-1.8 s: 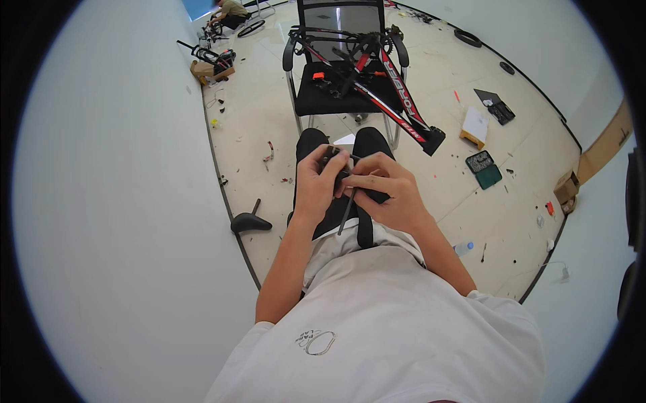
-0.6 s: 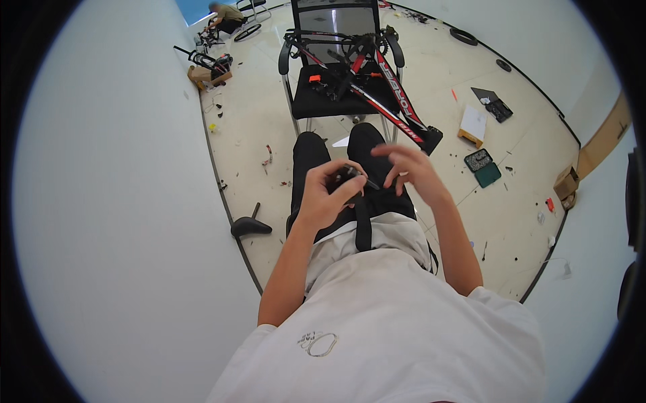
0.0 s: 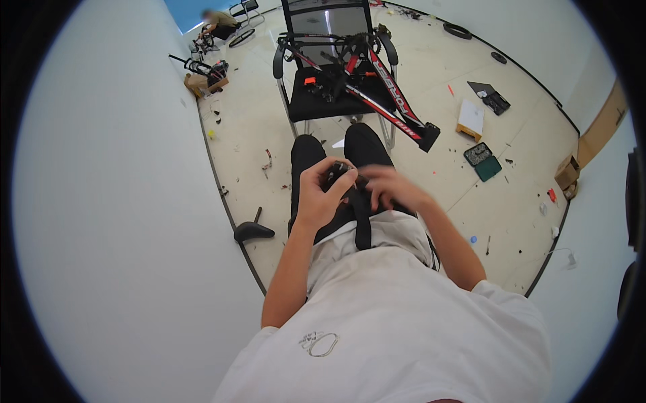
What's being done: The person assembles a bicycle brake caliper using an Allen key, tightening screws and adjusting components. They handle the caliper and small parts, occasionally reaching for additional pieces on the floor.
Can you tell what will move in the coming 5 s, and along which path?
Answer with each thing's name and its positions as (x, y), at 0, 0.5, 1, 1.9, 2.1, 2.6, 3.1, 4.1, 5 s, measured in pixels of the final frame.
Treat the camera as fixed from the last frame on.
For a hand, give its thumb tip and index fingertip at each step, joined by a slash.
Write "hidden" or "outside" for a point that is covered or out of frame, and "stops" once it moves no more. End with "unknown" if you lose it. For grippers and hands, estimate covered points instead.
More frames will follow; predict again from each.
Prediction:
black bicycle component: (338, 176) (334, 177) (334, 177) (307, 180) (315, 184) (302, 208) (316, 190) (338, 163) (342, 181)
black Allen key: (362, 179) (363, 179) (361, 178) (414, 170) (414, 170) (414, 170) (414, 170) (453, 117) (351, 172)
left hand: (351, 173)/(351, 175) (348, 172)/(347, 174) (351, 174)/(349, 175) (317, 169)/(317, 172) (323, 174)/(323, 174) (314, 204)/(312, 208) (328, 163)/(328, 167) (346, 157)/(347, 163) (352, 167)/(353, 171)
right hand: (369, 184)/(354, 176) (379, 178)/(360, 165) (376, 182)/(357, 165) (363, 184)/(361, 175) (404, 188)/(404, 188) (414, 235)/(410, 239) (441, 193)/(443, 198) (448, 169)/(449, 169) (366, 182)/(355, 172)

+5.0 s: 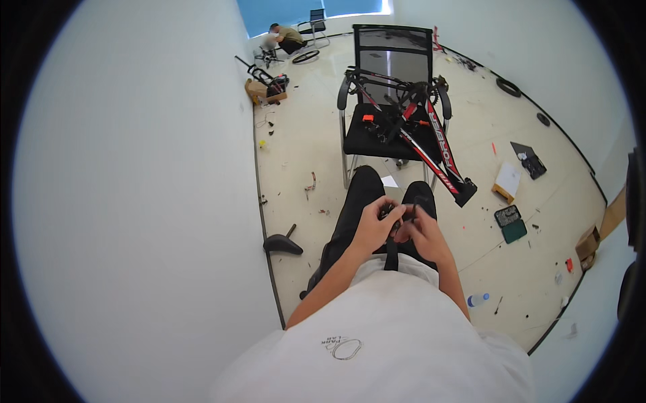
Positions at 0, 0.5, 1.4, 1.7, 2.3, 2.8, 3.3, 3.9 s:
black bicycle component: (390, 218) (385, 227) (397, 227) (391, 232) (389, 236) (392, 226) (392, 238) (392, 235)
black Allen key: (412, 214) (412, 213) (416, 216) (412, 219) hidden hidden hidden (423, 227)
left hand: (401, 208)/(401, 211) (387, 199)/(395, 206) (403, 207)/(404, 213) (400, 207)/(401, 217) (402, 210)/(400, 226) (393, 197)/(394, 209) (407, 219)/(402, 230) (404, 218)/(402, 226)
right hand: (409, 223)/(402, 212) (419, 211)/(412, 227) (411, 215)/(409, 220) (405, 221)/(407, 219) (406, 225)/(411, 221) (399, 211)/(400, 214) (408, 234)/(413, 229) (419, 227)/(429, 214)

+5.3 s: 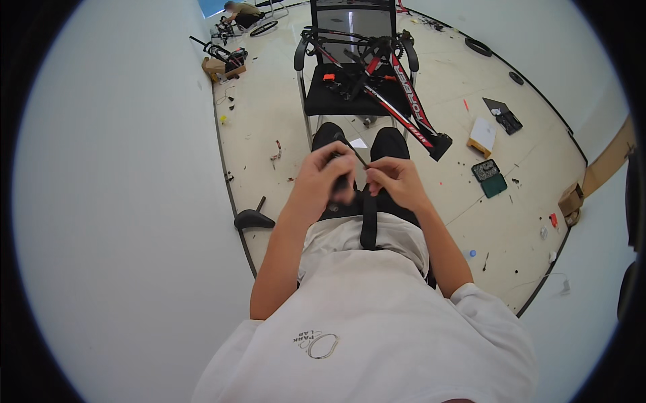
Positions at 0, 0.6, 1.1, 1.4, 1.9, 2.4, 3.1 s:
black bicycle component: (340, 183) (329, 174) (335, 177) (337, 176) (337, 176) (333, 176) (331, 172)
black Allen key: (360, 159) (369, 153) (370, 153) (369, 150) (369, 147) (364, 153) (361, 157)
left hand: (346, 155)/(348, 165) (327, 140)/(340, 151) (336, 143)/(346, 154) (336, 145)/(344, 153) (337, 145)/(347, 153) (331, 143)/(343, 151) (331, 142)/(338, 149)
right hand: (371, 174)/(367, 172) (392, 164)/(389, 160) (394, 164)/(392, 159) (394, 161)/(392, 157) (394, 160)/(392, 155) (390, 164)/(387, 160) (384, 168)/(383, 163)

